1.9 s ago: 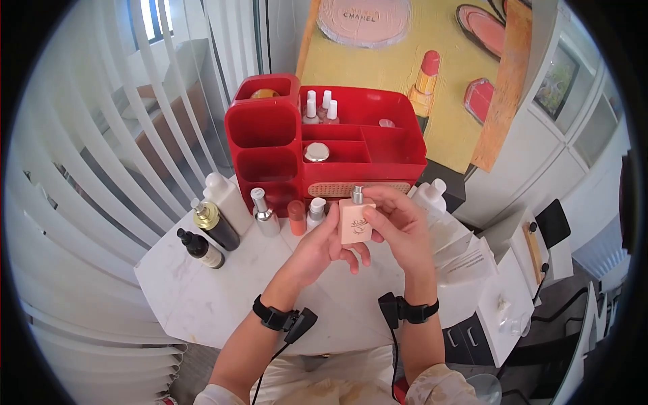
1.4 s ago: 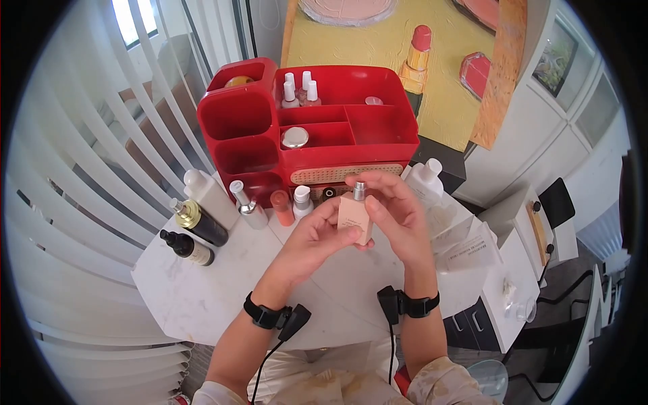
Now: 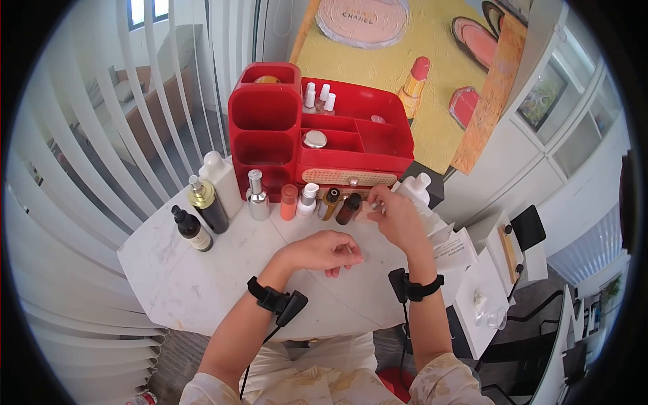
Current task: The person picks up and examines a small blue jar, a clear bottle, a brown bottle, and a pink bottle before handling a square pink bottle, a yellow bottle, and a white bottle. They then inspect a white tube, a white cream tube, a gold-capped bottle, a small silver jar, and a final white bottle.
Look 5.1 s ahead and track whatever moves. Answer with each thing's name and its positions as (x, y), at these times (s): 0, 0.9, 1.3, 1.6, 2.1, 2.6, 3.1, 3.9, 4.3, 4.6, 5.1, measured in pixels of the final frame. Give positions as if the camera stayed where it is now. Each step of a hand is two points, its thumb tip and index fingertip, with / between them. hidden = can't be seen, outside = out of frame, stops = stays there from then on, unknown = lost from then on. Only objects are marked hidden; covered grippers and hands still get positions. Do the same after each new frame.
dark green jar with silver lid: (315, 140) (313, 139) (323, 146) (332, 152) (347, 162) (327, 189) (334, 192) (344, 192) (339, 199) (336, 200) (331, 198)
right hand: (374, 214)/(376, 202) (310, 146)/(311, 137) (308, 137)/(318, 142) (321, 121)/(326, 138) (360, 153)/(357, 145) (341, 183)/(341, 169) (342, 190)/(346, 172) (372, 181)/(339, 168) (366, 177)/(330, 172) (360, 184)/(326, 179) (355, 184)/(325, 177)

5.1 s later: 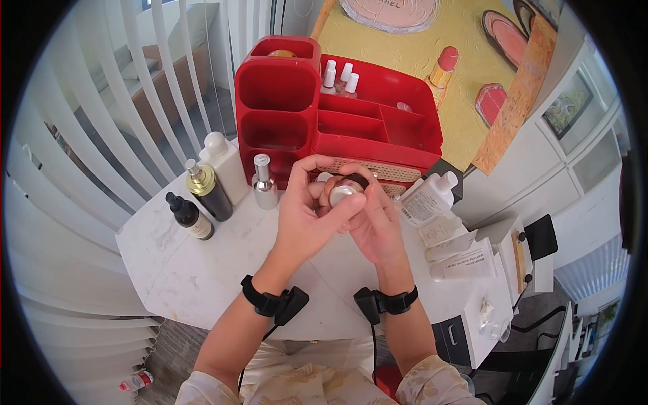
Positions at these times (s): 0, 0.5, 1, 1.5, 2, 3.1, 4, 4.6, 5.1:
dark green jar with silver lid: (347, 191) (366, 187) (355, 189) (355, 190) (346, 190) (347, 192) (358, 187) (356, 186) (346, 197)
left hand: (353, 194)/(332, 163) (323, 177)/(332, 190) (352, 198)/(330, 212) (345, 185)/(342, 203) (346, 187)/(333, 208) (343, 186)/(322, 205) (343, 185)/(338, 208) (328, 181)/(340, 192) (352, 221)/(347, 179)
right hand: (377, 180)/(342, 168) (395, 172)/(360, 161) (384, 175)/(351, 162) (386, 178)/(349, 163) (363, 188)/(341, 169) (367, 184)/(341, 171) (391, 178)/(360, 164) (388, 176)/(355, 162) (364, 188)/(347, 181)

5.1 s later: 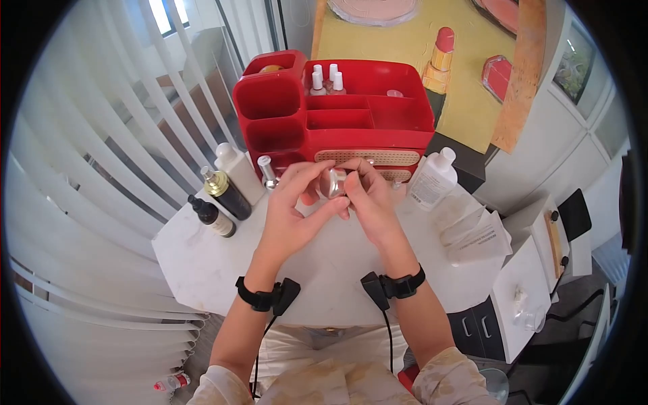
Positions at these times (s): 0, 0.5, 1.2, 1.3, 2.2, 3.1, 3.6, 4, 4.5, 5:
dark green jar with silver lid: (335, 183) (322, 211) (264, 234) (265, 226) hidden (267, 215) stops
small blue jar with silver lid: (394, 94) (394, 94) (394, 94) (394, 94) (394, 94) (381, 114) (370, 131) (352, 171) (343, 175) (346, 180)
left hand: (341, 204)/(330, 165) (330, 233)/(319, 195) (270, 248)/(262, 227) (268, 241)/(263, 219) (322, 192)/(314, 195) (427, 79)/(401, 90) (380, 146)/(376, 115) (364, 189)/(354, 155) (343, 177)/(331, 170) (315, 157)/(318, 167)
right hand: (345, 171)/(335, 169) (334, 176)/(317, 193) (347, 172)/(316, 198) (349, 171)/(318, 198) (341, 173)/(334, 193) (343, 173)/(340, 186) (407, 150)/(372, 140) (374, 160)/(349, 149) (358, 166)/(337, 155) (360, 166)/(333, 159)

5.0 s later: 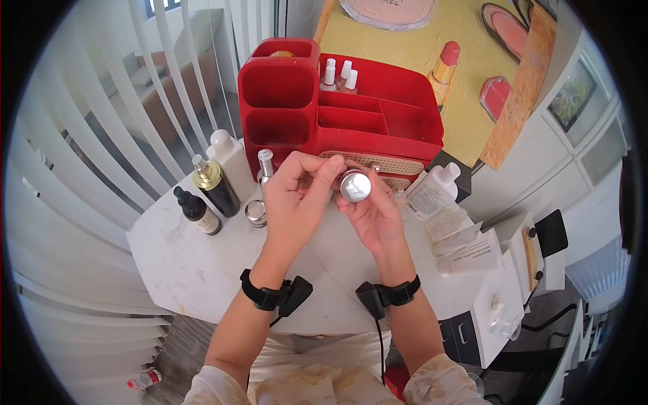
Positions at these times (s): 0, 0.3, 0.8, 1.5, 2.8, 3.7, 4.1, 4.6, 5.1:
small blue jar with silver lid: (354, 185) (364, 176) (362, 171) (359, 174) (360, 176) (360, 177) (357, 177) (307, 205) (240, 238)
left hand: (334, 160)/(334, 170) (323, 161)/(329, 171) (360, 192)/(355, 158) (358, 192)/(357, 158) (351, 183)/(356, 158) (342, 175)/(348, 161) (355, 197)/(350, 157) (310, 221)/(301, 189) (244, 245)/(236, 239)
right hand: (375, 173)/(345, 162) (385, 171)/(360, 158) (376, 183)/(371, 148) (377, 182)/(362, 149) (376, 181)/(362, 149) (376, 180)/(360, 150) (374, 181)/(358, 152) (376, 179)/(344, 159) (369, 181)/(333, 176)

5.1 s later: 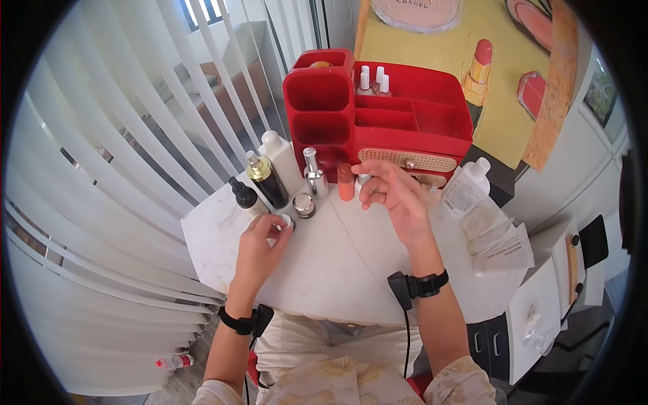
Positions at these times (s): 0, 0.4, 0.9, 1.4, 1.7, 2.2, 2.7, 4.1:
pink nail polish bottle with white cap: hidden hidden hidden hidden hidden (387, 143) (378, 179) (358, 183)
yellowish nail polish bottle with white cap: (384, 87) (384, 87) hidden hidden hidden (411, 148) (398, 178) (378, 196)
left hand: (288, 230)/(281, 225) (291, 227)/(285, 219) (403, 103)/(395, 92) (401, 77)/(385, 68) (405, 69)/(390, 70) (431, 119)/(412, 125) (392, 119)/(391, 134) (379, 171)/(389, 174)
right hand: (395, 170)/(365, 168) (397, 172)/(369, 168) (400, 170)/(371, 170) (405, 168)/(375, 169) (404, 169)/(375, 169) (446, 154)/(381, 150) (384, 183)/(363, 171) (360, 203)/(352, 201)

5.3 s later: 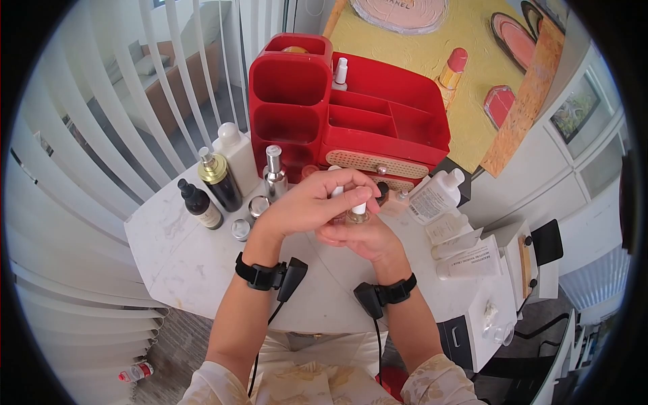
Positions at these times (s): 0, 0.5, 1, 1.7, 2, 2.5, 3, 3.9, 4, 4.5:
pink nail polish bottle with white cap: (337, 196) (334, 197) (334, 198) (332, 198) (336, 195) (331, 196) (339, 203) (305, 160) (312, 164) (331, 176)
yellowish nail polish bottle with white cap: (357, 211) (355, 207) (355, 210) (354, 210) (362, 199) (353, 211) (361, 208) (396, 206) (405, 218) (412, 227)
left hand: (367, 192)/(374, 194) (367, 197)/(369, 198) (367, 196)/(371, 196) (367, 197)/(369, 198) (371, 196)/(375, 192) (366, 193)/(371, 193) (365, 193)/(372, 188) (321, 138)/(313, 178) (333, 143)/(317, 185) (357, 165)/(330, 201)
right hand: (327, 224)/(329, 219) (329, 230)/(331, 218) (323, 226)/(324, 216) (321, 227)/(324, 217) (335, 228)/(337, 215) (320, 220)/(323, 208) (331, 227)/(330, 208) (383, 198)/(384, 189) (399, 210)/(397, 202) (403, 235)/(416, 219)

